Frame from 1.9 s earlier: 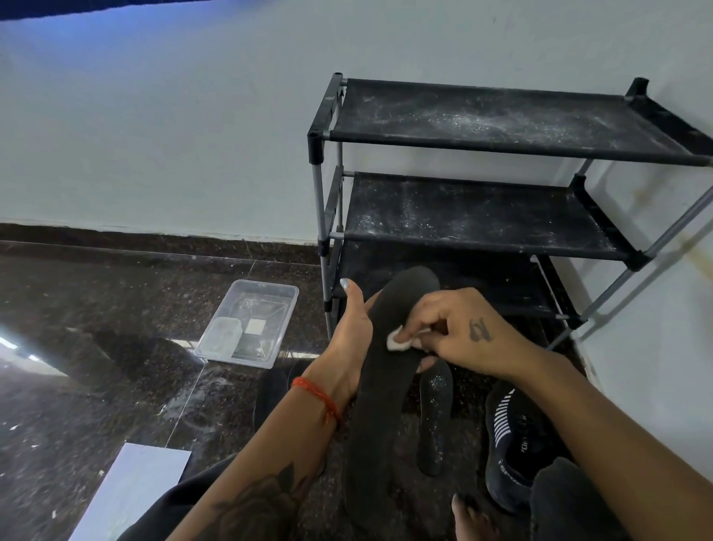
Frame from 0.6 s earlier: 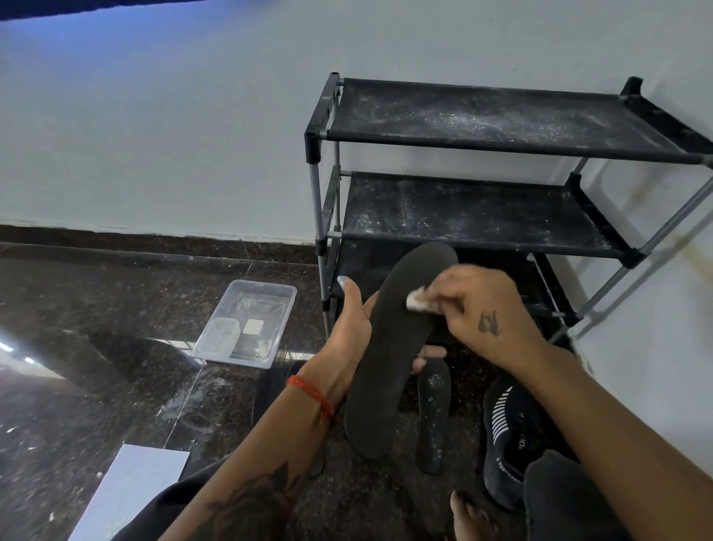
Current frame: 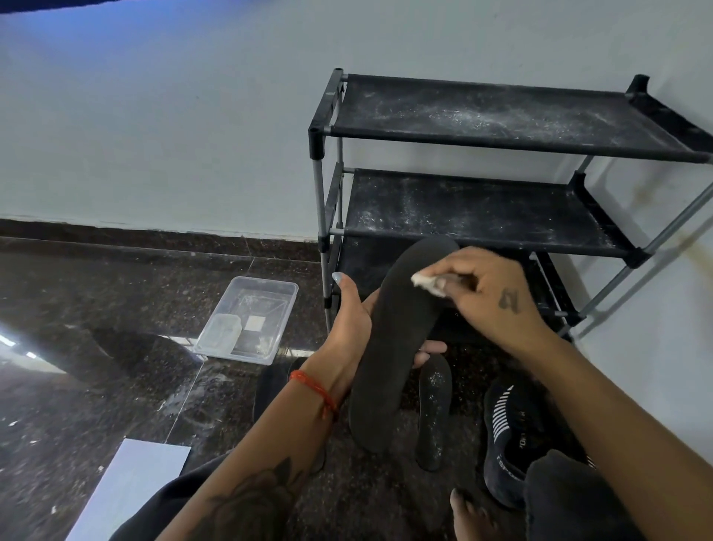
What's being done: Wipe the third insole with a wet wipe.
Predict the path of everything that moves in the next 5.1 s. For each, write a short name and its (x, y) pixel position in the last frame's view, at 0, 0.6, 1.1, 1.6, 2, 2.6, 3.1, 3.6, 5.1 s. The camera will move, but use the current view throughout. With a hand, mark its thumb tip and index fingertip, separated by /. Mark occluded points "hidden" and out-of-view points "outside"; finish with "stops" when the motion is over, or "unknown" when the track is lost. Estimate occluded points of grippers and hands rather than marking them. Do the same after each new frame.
dark grey insole: (397, 340) (393, 338) (387, 329) (387, 330) (390, 332) (394, 308) (387, 318) (400, 322) (384, 308)
white wet wipe: (427, 283) (420, 315) (394, 337) (433, 289) (422, 290) (383, 325) (370, 295) (412, 277) (380, 349)
left hand: (346, 271)/(412, 285) (350, 268)/(406, 286) (343, 269)/(394, 283) (351, 265)/(399, 286) (353, 267)/(406, 283) (346, 270)/(405, 290) (331, 266)/(404, 293) (343, 271)/(419, 289) (341, 270)/(390, 294)
right hand: (438, 280)/(419, 273) (442, 306)/(416, 307) (400, 341)/(388, 329) (438, 294)/(428, 281) (425, 293)/(418, 283) (395, 330)/(381, 327) (386, 305)/(370, 295) (425, 284)/(413, 271) (403, 345)/(378, 352)

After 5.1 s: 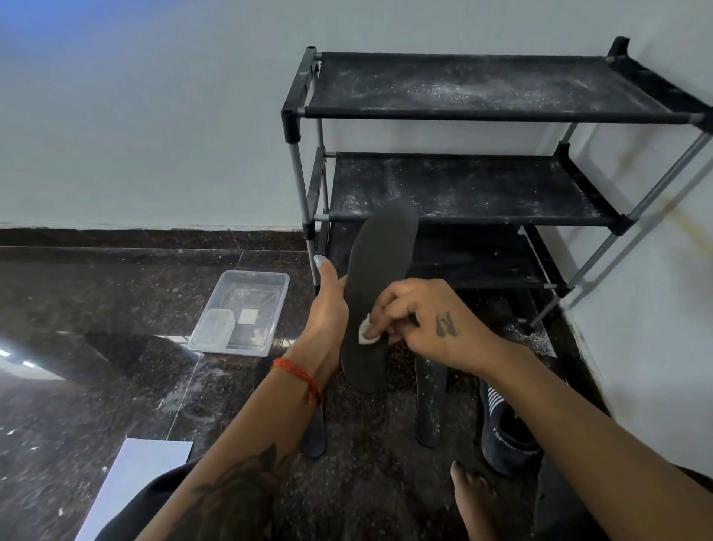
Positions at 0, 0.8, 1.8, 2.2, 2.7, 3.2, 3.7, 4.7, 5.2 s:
dark grey insole: (371, 290) (389, 280) (381, 263) (378, 264) (377, 266) (382, 264) (380, 264) stops
white wet wipe: (368, 331) (399, 273) (373, 323) (349, 330) (359, 316) (374, 295) (388, 287) (387, 354) (361, 357)
left hand: (325, 255)/(376, 276) (367, 263)/(415, 285) (352, 263)/(409, 277) (349, 260)/(405, 276) (351, 260)/(404, 277) (357, 260)/(413, 277) (353, 259)/(408, 270) stops
right hand: (390, 326)/(365, 334) (409, 276)/(393, 270) (391, 324)/(373, 322) (356, 343)/(346, 328) (362, 332)/(354, 316) (382, 304)/(369, 289) (406, 292)/(386, 284) (398, 365)/(378, 354) (371, 365)/(351, 353)

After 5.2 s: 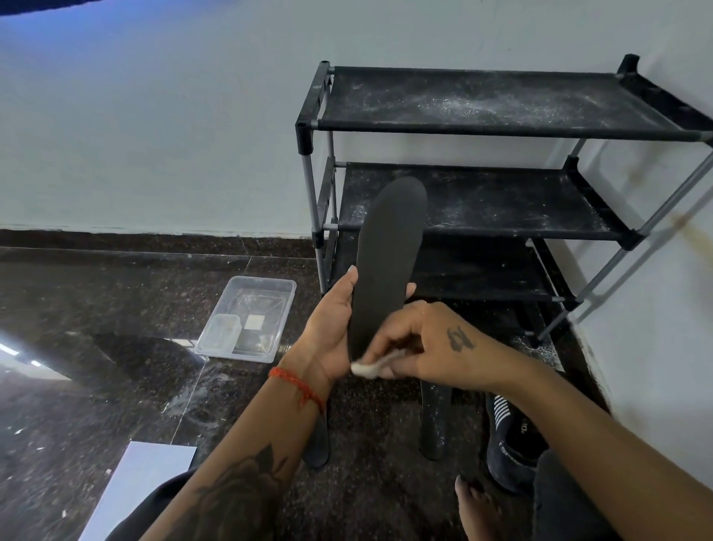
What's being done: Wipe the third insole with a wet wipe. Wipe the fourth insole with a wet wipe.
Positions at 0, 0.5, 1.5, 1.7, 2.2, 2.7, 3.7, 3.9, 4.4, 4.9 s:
dark grey insole: (383, 273) (390, 272) (370, 274) (376, 275) (368, 289) (432, 372) (382, 376) (384, 376) (396, 446) (396, 446)
dark insole with white specks: (436, 411) (436, 411) (436, 411) (436, 411) (436, 411) (436, 411) (436, 411) (436, 411) (434, 377) (456, 368)
white wet wipe: (369, 368) (384, 373) (404, 365) (380, 359) (394, 304) (413, 332) (390, 390) (405, 385) (443, 403) (451, 394)
left hand: (363, 266)/(411, 283) (356, 269)/(406, 288) (342, 271)/(391, 276) (340, 270)/(390, 276) (339, 270)/(380, 278) (382, 342)/(401, 339) (366, 392)/(371, 394) (367, 386)/(369, 384) (429, 401)/(429, 401) (420, 368)/(434, 386)
right hand: (378, 376)/(359, 364) (394, 373)/(376, 366) (403, 370)/(393, 358) (388, 370)/(379, 353) (397, 312)/(391, 298) (414, 331)/(413, 326) (387, 382)/(389, 385) (405, 382)/(405, 380) (445, 399)/(444, 404) (448, 389)/(450, 393)

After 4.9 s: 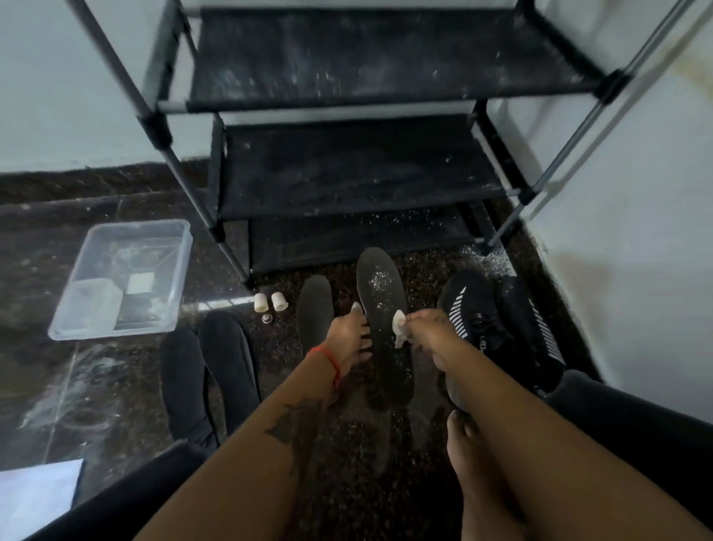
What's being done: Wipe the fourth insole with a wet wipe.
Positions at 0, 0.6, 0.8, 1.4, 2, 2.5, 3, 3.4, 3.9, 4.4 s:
dark insole with white specks: (385, 325) (463, 333) (424, 370) (441, 348) (437, 333) (429, 344) (427, 344) (427, 356) (424, 355) (411, 348)
white wet wipe: (399, 327) (509, 304) (487, 373) (410, 288) (417, 216) (406, 193) (406, 172) (388, 169) (393, 133) (396, 159)
left hand: (358, 303)/(378, 322) (326, 191)/(458, 230) (331, 194)/(462, 233) (389, 185)/(478, 196) (366, 176)/(485, 210) (392, 189)/(466, 207) (376, 165)/(493, 192) (395, 169)/(502, 200) (397, 169)/(503, 205) (379, 162)/(480, 192)
right hand: (396, 322)/(398, 326) (497, 300)/(498, 297) (470, 357)/(471, 359) (417, 292)/(389, 267) (430, 223)/(404, 209) (411, 203)/(400, 184) (420, 178)/(399, 155) (393, 182)/(375, 150) (428, 150)/(397, 120) (403, 169)/(388, 138)

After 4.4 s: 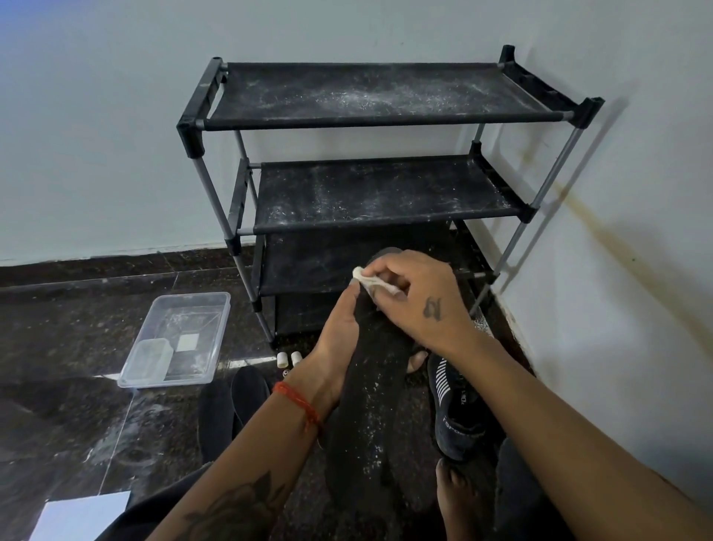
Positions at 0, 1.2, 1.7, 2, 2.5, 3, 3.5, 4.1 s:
white wet wipe: (370, 281) (406, 269) (399, 268) (373, 275) (389, 267) (422, 246) (416, 249) (390, 262)
left hand: (363, 280)/(413, 297) (351, 276)/(411, 315) (346, 273)/(406, 313) (343, 274)/(406, 305) (341, 273)/(407, 305) (345, 274)/(409, 307) (344, 275)/(408, 306) (339, 275)/(398, 304)
right hand: (374, 286)/(366, 272) (409, 265)/(398, 254) (403, 269)/(392, 259) (376, 273)/(368, 257) (392, 267)/(387, 253) (430, 250)/(425, 236) (421, 254)/(418, 234) (396, 265)/(388, 251)

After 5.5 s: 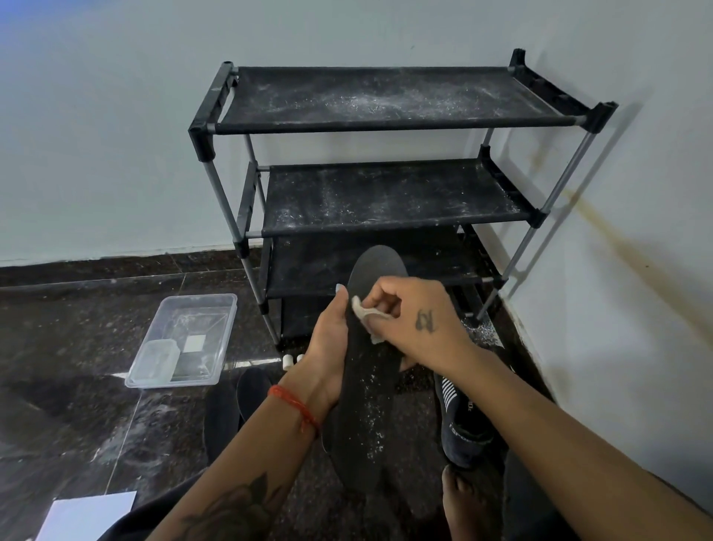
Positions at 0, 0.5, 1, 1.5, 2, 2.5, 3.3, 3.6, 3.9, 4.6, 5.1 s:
dark insole with white specks: (369, 368) (367, 370) (369, 361) (373, 355) (372, 350) (383, 347) (387, 334) (389, 312) (393, 324) (387, 337) (386, 332)
white wet wipe: (365, 315) (348, 323) (357, 316) (380, 300) (418, 282) (381, 310) (423, 287) (375, 328) (431, 287) (384, 306) (390, 300)
left hand: (346, 283)/(404, 301) (347, 290)/(393, 308) (343, 285)/(398, 302) (350, 290)/(394, 304) (354, 284)/(402, 305) (370, 298)/(411, 314) (368, 294)/(420, 322) (370, 299)/(411, 320) (369, 297)/(418, 316) (352, 285)/(413, 300) (348, 281)/(414, 297)
right hand: (360, 312)/(364, 310) (343, 325)/(342, 319) (357, 313)/(361, 307) (377, 295)/(380, 292) (422, 285)/(420, 279) (382, 313)/(380, 309) (424, 293)/(420, 286) (377, 333)/(370, 325) (431, 288)/(429, 287) (386, 312)/(375, 297) (394, 305)/(385, 291)

